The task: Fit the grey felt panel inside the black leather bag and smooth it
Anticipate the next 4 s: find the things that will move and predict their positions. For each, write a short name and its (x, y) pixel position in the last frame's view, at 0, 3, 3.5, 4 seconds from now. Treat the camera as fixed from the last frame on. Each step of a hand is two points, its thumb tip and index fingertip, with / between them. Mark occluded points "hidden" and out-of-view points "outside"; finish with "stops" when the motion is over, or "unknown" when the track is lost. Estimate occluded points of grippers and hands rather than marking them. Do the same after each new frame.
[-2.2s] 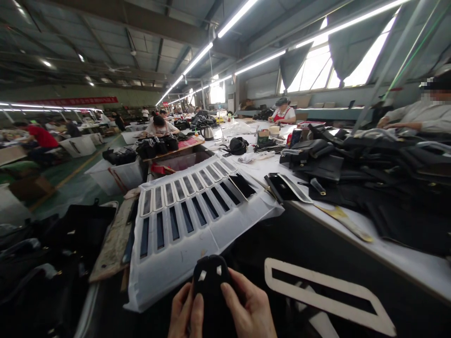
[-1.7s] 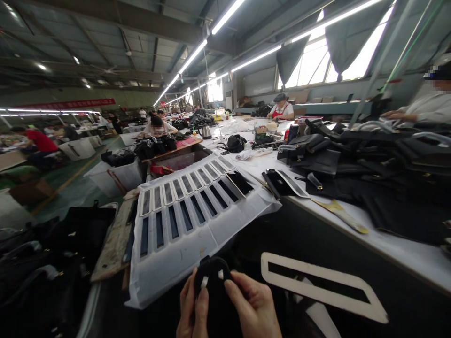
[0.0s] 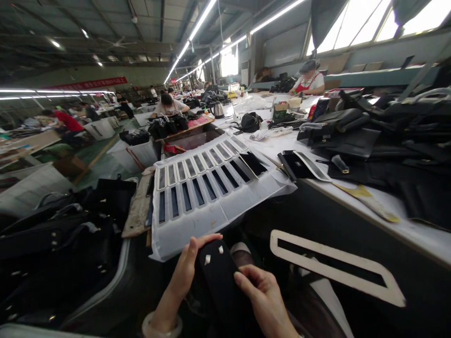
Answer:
black leather bag: (221, 286) (233, 262) (231, 263) (236, 275)
left hand: (192, 235)/(217, 237) (214, 242)/(217, 232) (209, 236)/(223, 233) (209, 236)/(228, 231)
right hand: (234, 273)/(237, 289) (241, 258)/(243, 267) unknown

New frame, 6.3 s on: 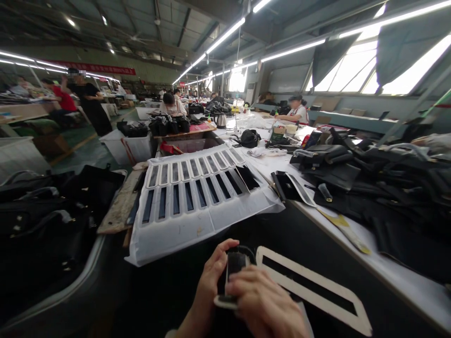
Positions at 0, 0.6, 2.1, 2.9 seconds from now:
black leather bag: (237, 272) (235, 283) (231, 282) (232, 273)
left hand: (224, 252)/(234, 246) (233, 258)/(232, 239) (223, 259)/(218, 245) (227, 251)/(224, 244)

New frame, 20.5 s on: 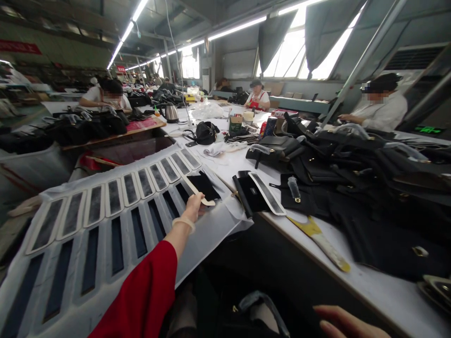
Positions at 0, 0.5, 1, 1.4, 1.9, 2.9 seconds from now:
black leather bag: (243, 315) (243, 315) (243, 315) (243, 315) outside outside
grey felt panel with black flap: (202, 187) (212, 175) (226, 137) outside hidden outside
left hand: (206, 190)/(207, 194) (213, 172)/(214, 178) (232, 173)/(211, 160) (298, 333)/(317, 333) outside outside

